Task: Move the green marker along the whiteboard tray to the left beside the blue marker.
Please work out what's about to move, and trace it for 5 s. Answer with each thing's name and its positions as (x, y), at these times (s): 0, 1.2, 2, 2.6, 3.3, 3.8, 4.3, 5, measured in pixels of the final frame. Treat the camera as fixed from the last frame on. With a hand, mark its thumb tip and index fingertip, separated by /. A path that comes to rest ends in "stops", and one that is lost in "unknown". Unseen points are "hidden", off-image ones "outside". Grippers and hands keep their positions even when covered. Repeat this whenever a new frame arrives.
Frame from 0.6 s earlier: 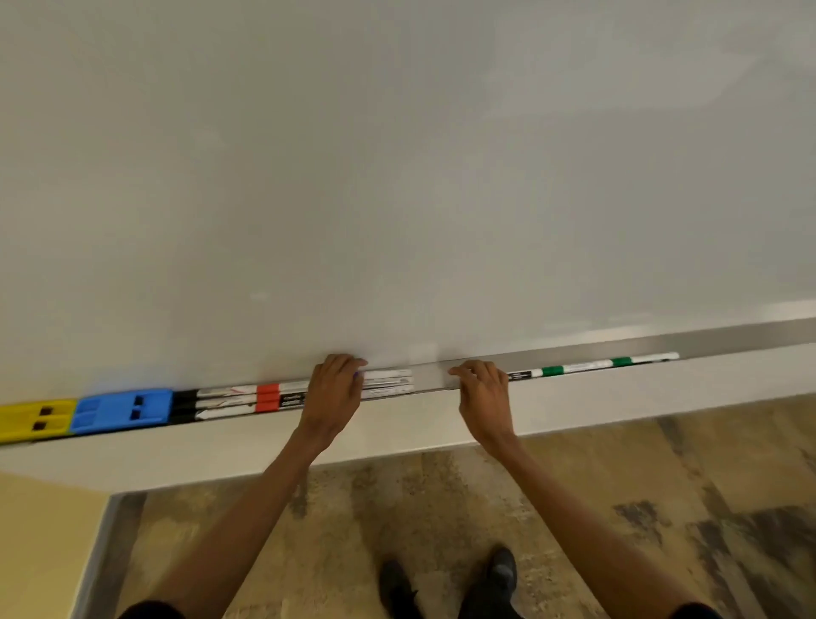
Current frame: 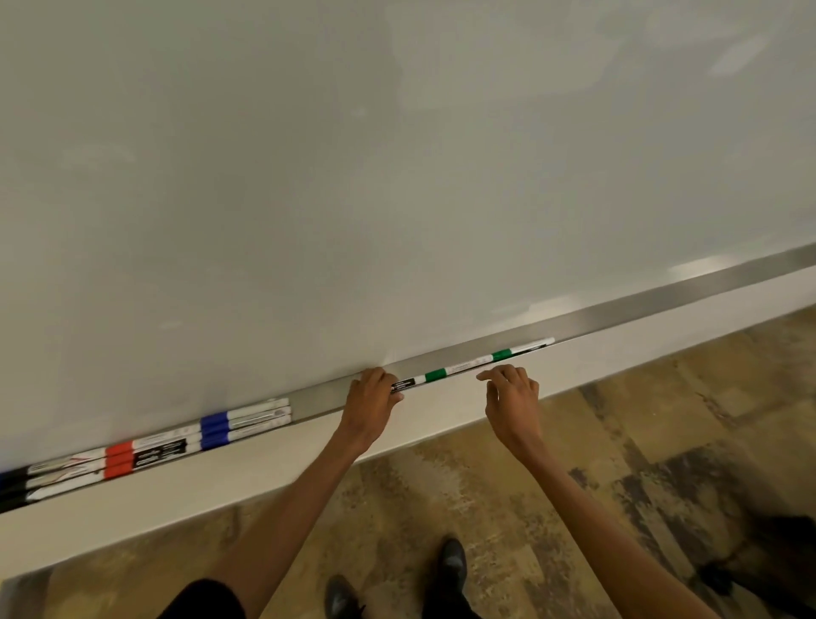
green-capped white marker: (399, 385) (421, 364) (310, 448) (239, 469) (303, 394) (348, 392) (335, 395) (314, 401)
green-capped white marker: (459, 368) (520, 343) (416, 364) (406, 373) (393, 385) (447, 386) (400, 379) (312, 389)
green-capped white marker: (524, 348) (515, 353) (431, 368) (346, 401) (338, 406) stops
left hand: (401, 393)/(396, 385) (415, 369)/(415, 363) (310, 457)/(311, 448) (233, 485)/(236, 465) (296, 404)/(302, 393) (341, 393)/(346, 389) (315, 402)/(321, 389) (226, 442)/(227, 433)
right hand: (496, 388)/(482, 377) (521, 347)/(514, 337) (436, 373)/(419, 361) (341, 401)/(329, 399) (388, 388)/(393, 378) (451, 394)/(448, 390) (408, 385)/(399, 368) (334, 408)/(318, 391)

